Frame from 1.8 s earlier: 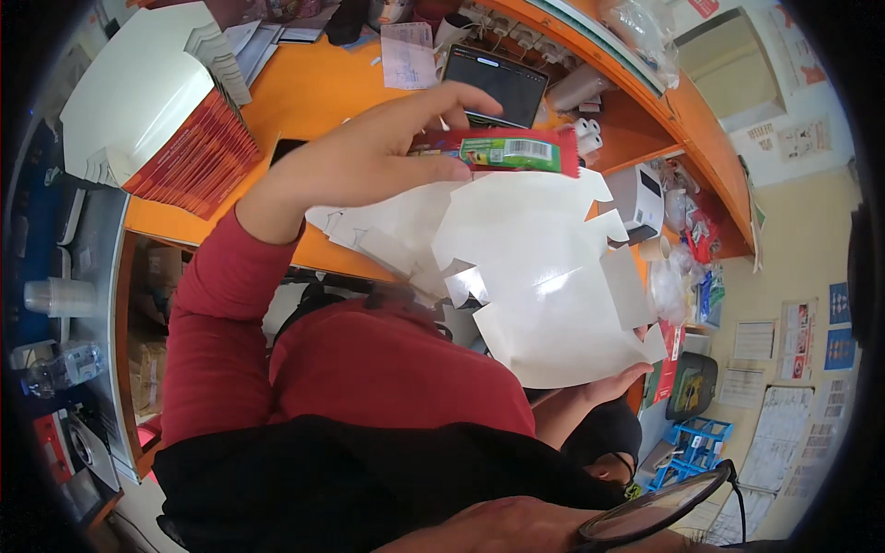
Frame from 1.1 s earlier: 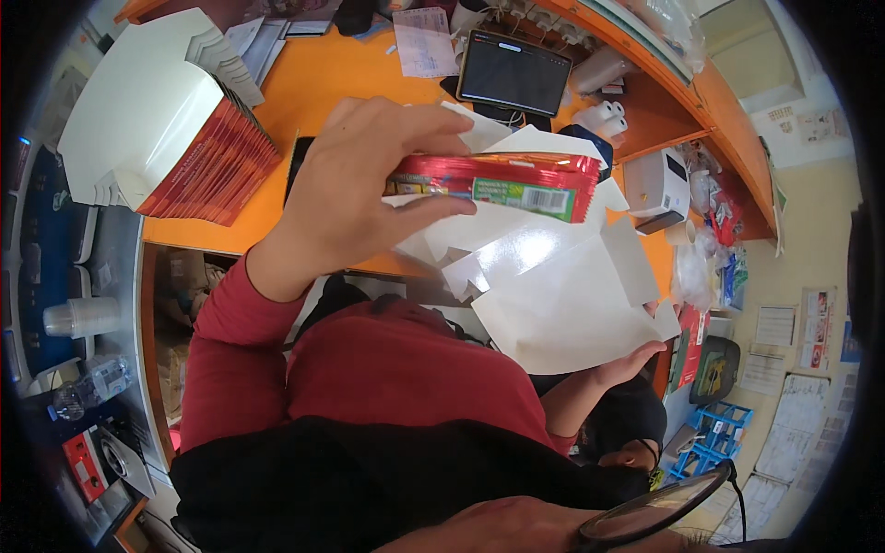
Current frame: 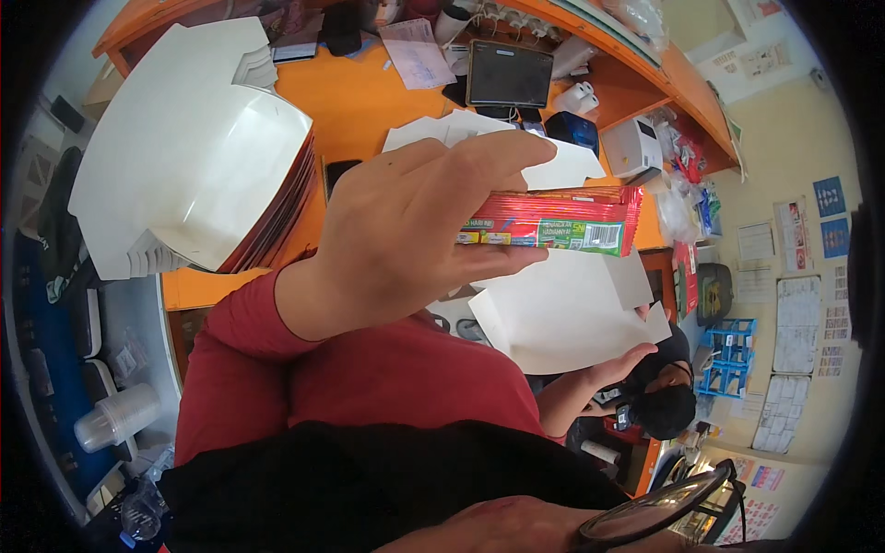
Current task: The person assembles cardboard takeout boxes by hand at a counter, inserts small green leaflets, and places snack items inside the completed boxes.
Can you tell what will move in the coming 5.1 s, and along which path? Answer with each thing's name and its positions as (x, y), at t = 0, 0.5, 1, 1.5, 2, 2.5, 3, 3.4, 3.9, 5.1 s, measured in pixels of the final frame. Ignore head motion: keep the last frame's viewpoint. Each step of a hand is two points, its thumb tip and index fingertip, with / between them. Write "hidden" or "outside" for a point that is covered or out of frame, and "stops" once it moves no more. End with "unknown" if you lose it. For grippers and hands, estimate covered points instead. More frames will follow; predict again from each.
red and green wrapped snack bar: (536, 221) (527, 225) (520, 245) (522, 242) (504, 268) (499, 276) (497, 279) (503, 218) (430, 141) (430, 141)
white cardboard takeout box with green and red sides: (560, 288) (554, 289) (545, 296) (560, 293) (555, 218) (551, 220) (553, 223) (589, 238) (482, 184) (576, 210)
left hand: (518, 251)/(529, 152) (482, 264)/(475, 148) (455, 239)/(456, 156) (433, 231)/(434, 158) (416, 291)/(407, 202) (403, 310)/(394, 237) (396, 302)/(384, 221) (433, 212)/(431, 157) (506, 202)/(526, 211) (509, 288)/(518, 288)
right hand: (653, 349)/(655, 313) (650, 350)/(652, 313) (654, 349)/(643, 299) (667, 345)/(664, 299) (667, 347)/(658, 292) (664, 345)/(665, 293) (673, 348)/(676, 294) (687, 351)/(687, 288) (529, 359)/(522, 292) (555, 316)/(590, 283)

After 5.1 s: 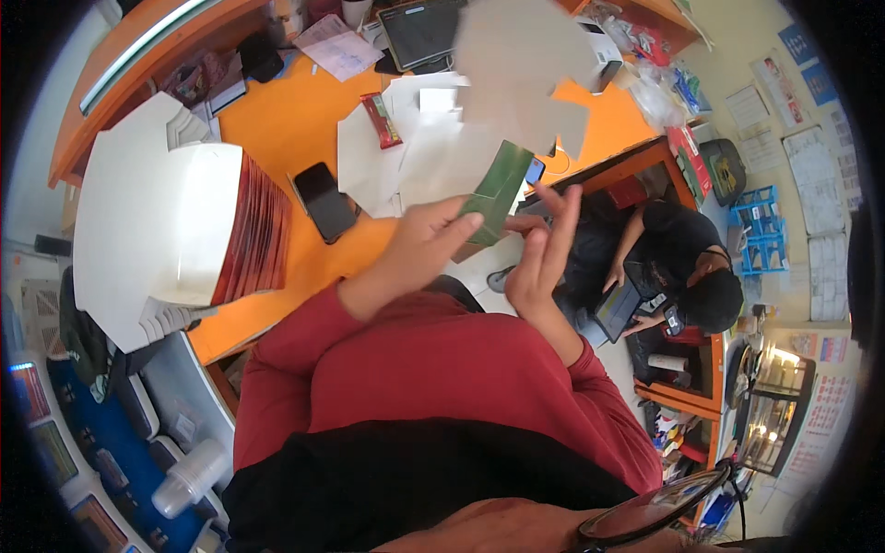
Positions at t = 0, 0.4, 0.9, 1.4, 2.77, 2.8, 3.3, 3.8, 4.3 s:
white cardboard takeout box with green and red sides: (514, 118) (560, 198) (526, 186) (510, 259) (165, 50) outside (108, 158) (148, 214) (148, 219)
left hand: (478, 219)/(491, 216) (516, 249)/(508, 245) (563, 260)/(555, 242) (446, 243)/(437, 245) (206, 261)/(174, 237) (206, 264)/(176, 250) (229, 290)/(204, 284) (237, 292)/(217, 296) (229, 299)/(218, 303)
right hand: (537, 230)/(564, 184) (558, 225)/(564, 216) (568, 229)/(563, 208) (564, 265)/(544, 218) (242, 112)/(241, 82) (242, 60)/(247, 39) (75, 190)/(98, 158) (190, 275)/(198, 262) (154, 260)/(169, 230)

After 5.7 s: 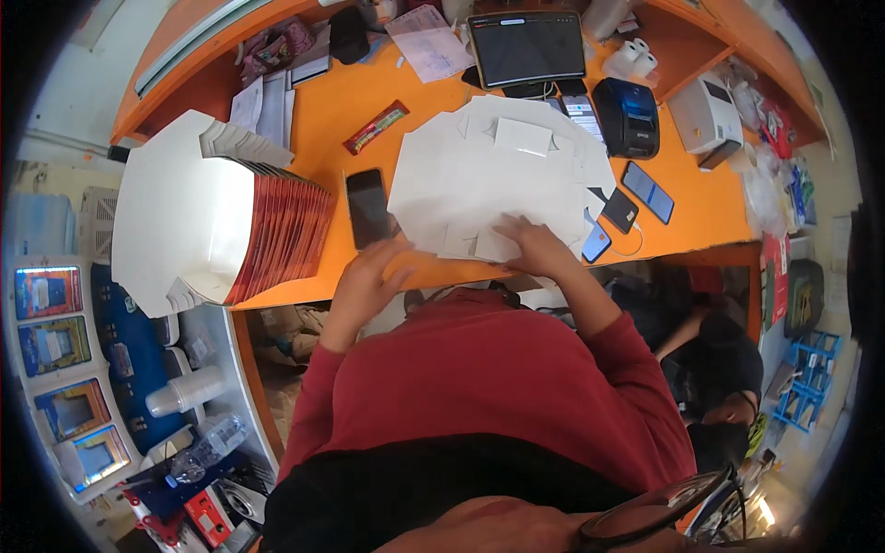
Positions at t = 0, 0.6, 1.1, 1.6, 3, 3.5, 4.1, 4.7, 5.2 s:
red and green wrapped snack bar: (376, 127) (379, 124) (658, 138) (698, 137) (780, 261) (758, 357) (384, 511) (388, 522) (679, 319)
flat white cardboard box blank: (495, 180) (499, 183) (506, 168) (508, 170) (513, 179) (513, 186) (493, 178) (483, 251) (539, 318)
left hand: (409, 265)/(403, 245) (379, 141)/(367, 141) (551, 227)/(553, 188) (587, 256)/(593, 200) (642, 306)/(660, 250) (609, 363)/(634, 297) (417, 400)/(442, 342) (399, 400)/(420, 350) (615, 283)/(631, 252)
right hand: (503, 269)/(493, 229) (514, 231)/(514, 224) (487, 235)/(489, 225) (496, 229)/(498, 219) (525, 240)/(526, 230) (516, 242)/(520, 233) (514, 218)/(518, 218) (529, 308)/(533, 292) (507, 355)/(507, 344)

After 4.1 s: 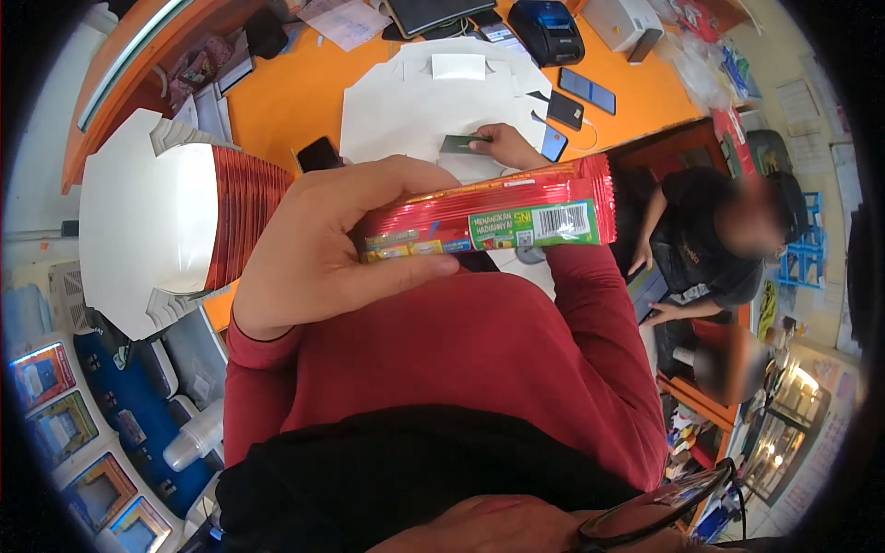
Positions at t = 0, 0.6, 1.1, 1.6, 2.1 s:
red and green wrapped snack bar: (484, 216) (473, 240) (612, 120) (674, 130) (436, 55)
flat white cardboard box blank: (440, 111) (452, 157) (513, 208) (597, 246) (545, 273)
left hand: (440, 275)/(447, 195) (419, 287)/(427, 214) (588, 148)/(592, 114) (660, 152)/(662, 122) (444, 80)/(399, 42)
right hand: (470, 145)/(474, 145) (513, 212)/(512, 195) (507, 264)/(503, 255) (596, 304)/(581, 293) (589, 287)/(579, 280)

